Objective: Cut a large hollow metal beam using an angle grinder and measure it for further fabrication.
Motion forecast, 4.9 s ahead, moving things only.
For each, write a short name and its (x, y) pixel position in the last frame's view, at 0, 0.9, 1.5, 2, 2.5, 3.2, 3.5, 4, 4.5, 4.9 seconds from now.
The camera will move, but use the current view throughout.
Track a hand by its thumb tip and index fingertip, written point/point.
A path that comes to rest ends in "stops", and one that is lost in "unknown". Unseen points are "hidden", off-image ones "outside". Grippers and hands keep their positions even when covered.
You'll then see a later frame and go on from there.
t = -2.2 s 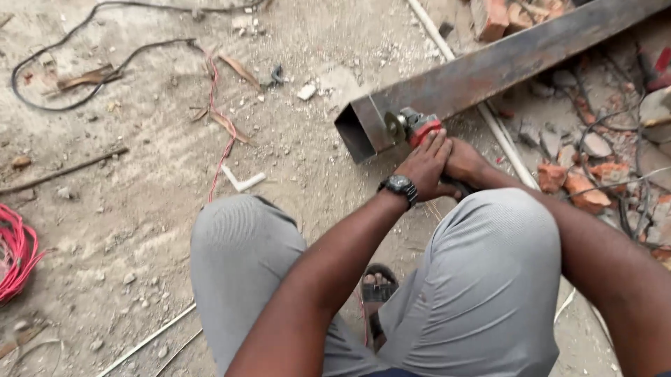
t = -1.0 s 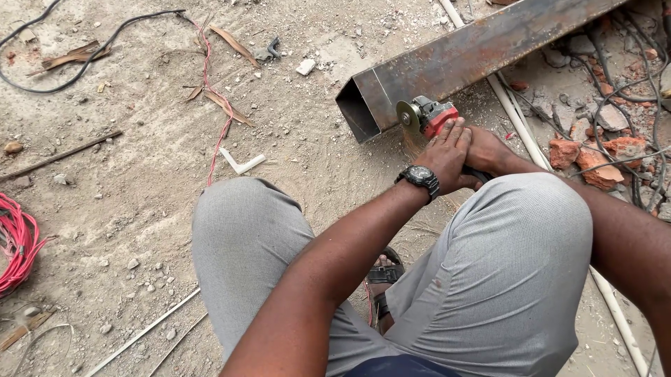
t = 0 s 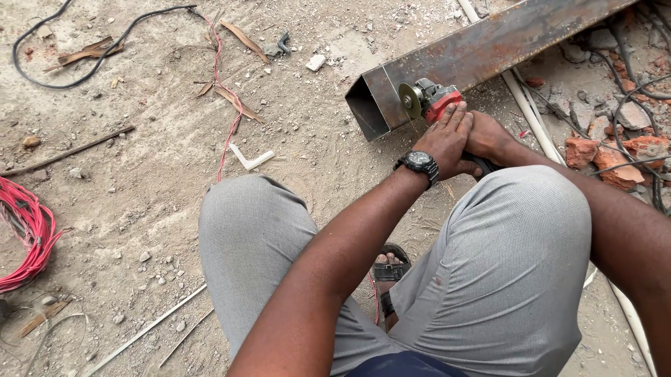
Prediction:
right hand: (455, 145)/(458, 130) (450, 142)/(454, 132) (449, 141)/(453, 133) (449, 140)/(455, 131) (447, 140)/(451, 131) (447, 138)/(453, 131) (446, 137)/(453, 131) (447, 138)/(451, 127) (445, 137)/(449, 127) (443, 136)/(445, 124)

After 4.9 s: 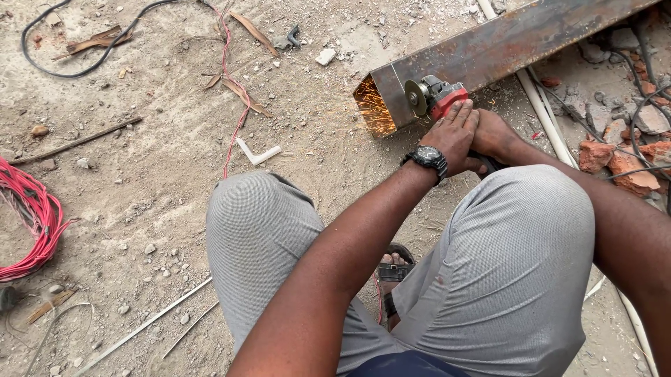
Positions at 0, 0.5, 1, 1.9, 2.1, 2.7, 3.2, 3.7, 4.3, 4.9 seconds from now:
left hand: (483, 177)/(474, 109) (482, 176)/(474, 108) (480, 167)/(476, 98) (479, 164)/(474, 96) (480, 166)/(472, 97) (480, 166)/(473, 98) (481, 165)/(472, 98) (479, 164)/(471, 98) stops

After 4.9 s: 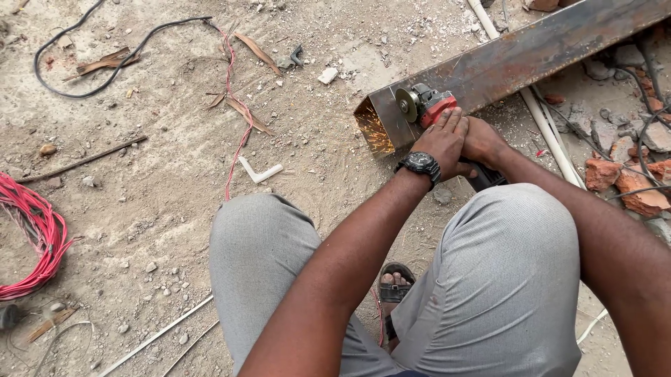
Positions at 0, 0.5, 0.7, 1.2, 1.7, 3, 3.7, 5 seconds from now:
left hand: (472, 180)/(464, 113) (470, 180)/(464, 114) (470, 180)/(463, 114) (469, 179)/(463, 112) (468, 178)/(462, 111) (467, 176)/(461, 111) (462, 174)/(460, 108) (464, 168)/(466, 104)
right hand: (445, 144)/(452, 135) (444, 142)/(453, 134) (442, 140)/(450, 132) (444, 138)/(451, 131) (443, 137)/(451, 131) (444, 142)/(450, 129) (444, 145)/(450, 119) (451, 146)/(457, 119)

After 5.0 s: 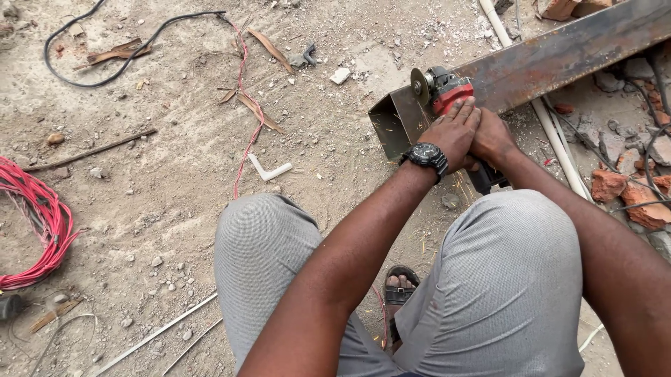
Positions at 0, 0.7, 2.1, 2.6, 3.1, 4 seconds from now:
red and black angle grinder: (454, 102) (454, 100) (466, 95) (463, 96) (477, 90) (468, 97)
left hand: (471, 170)/(476, 106) (473, 169)/(477, 103) (478, 165)/(482, 101) (476, 162)/(480, 101) (482, 164)/(490, 101) (484, 167)/(484, 105)
right hand: (458, 148)/(465, 121) (455, 138)/(469, 121) (465, 124)/(482, 116) (466, 131)/(483, 113) (470, 120)/(491, 113) (468, 124)/(483, 119)

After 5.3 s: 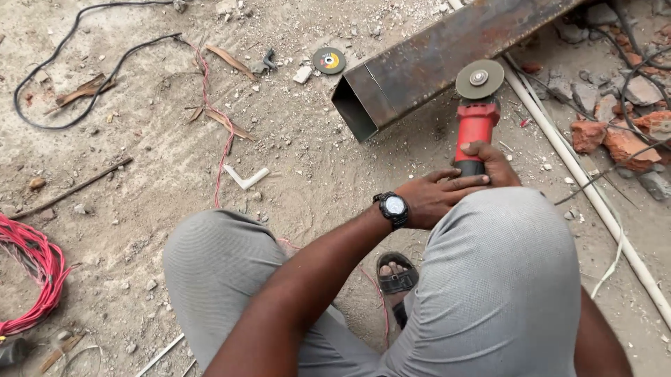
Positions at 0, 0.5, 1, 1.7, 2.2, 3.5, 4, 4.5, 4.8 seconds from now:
red and black angle grinder: (476, 126) (465, 161) (510, 235) (498, 189) (504, 136) (442, 120) (439, 120) (476, 123) (448, 161)
left hand: (460, 222)/(491, 201) (426, 208)/(424, 170) (376, 148)/(360, 142) (446, 235)/(437, 230) (481, 206)/(465, 183) (492, 183)/(468, 117) (491, 181)/(466, 117) (475, 215)/(498, 190) (442, 249)/(468, 219)
right hand: (466, 149)/(461, 153) (483, 192)/(475, 196) (505, 251)/(505, 248) (491, 262)/(491, 256) (476, 165)/(482, 160) (449, 149)/(449, 140) (457, 146)/(456, 135) (465, 145)/(468, 144) (443, 181)/(441, 184)

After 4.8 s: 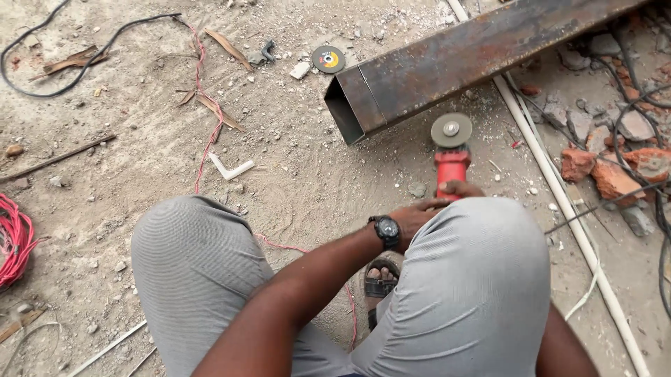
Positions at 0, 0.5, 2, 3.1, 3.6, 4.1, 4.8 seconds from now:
red and black angle grinder: (452, 170) (467, 187) (517, 252) hidden hidden (493, 241) (493, 241)
spare cutting disc with yellow label: (328, 59) (328, 59) (328, 59) (335, 61) (330, 69) (450, 42) (436, 223)
left hand: (433, 257)/(464, 230) (415, 217)/(433, 186) (356, 91)/(363, 91) (314, 166)/(268, 134) (314, 165)/(270, 134) (312, 174)/(266, 144) (228, 129)/(222, 103)
right hand: (444, 188)/(441, 192) (440, 225)/(442, 218) (493, 229)/(500, 229) (339, 69)/(333, 49) (337, 82)/(326, 51) (452, 84)/(457, 32) (451, 211)/(466, 195)

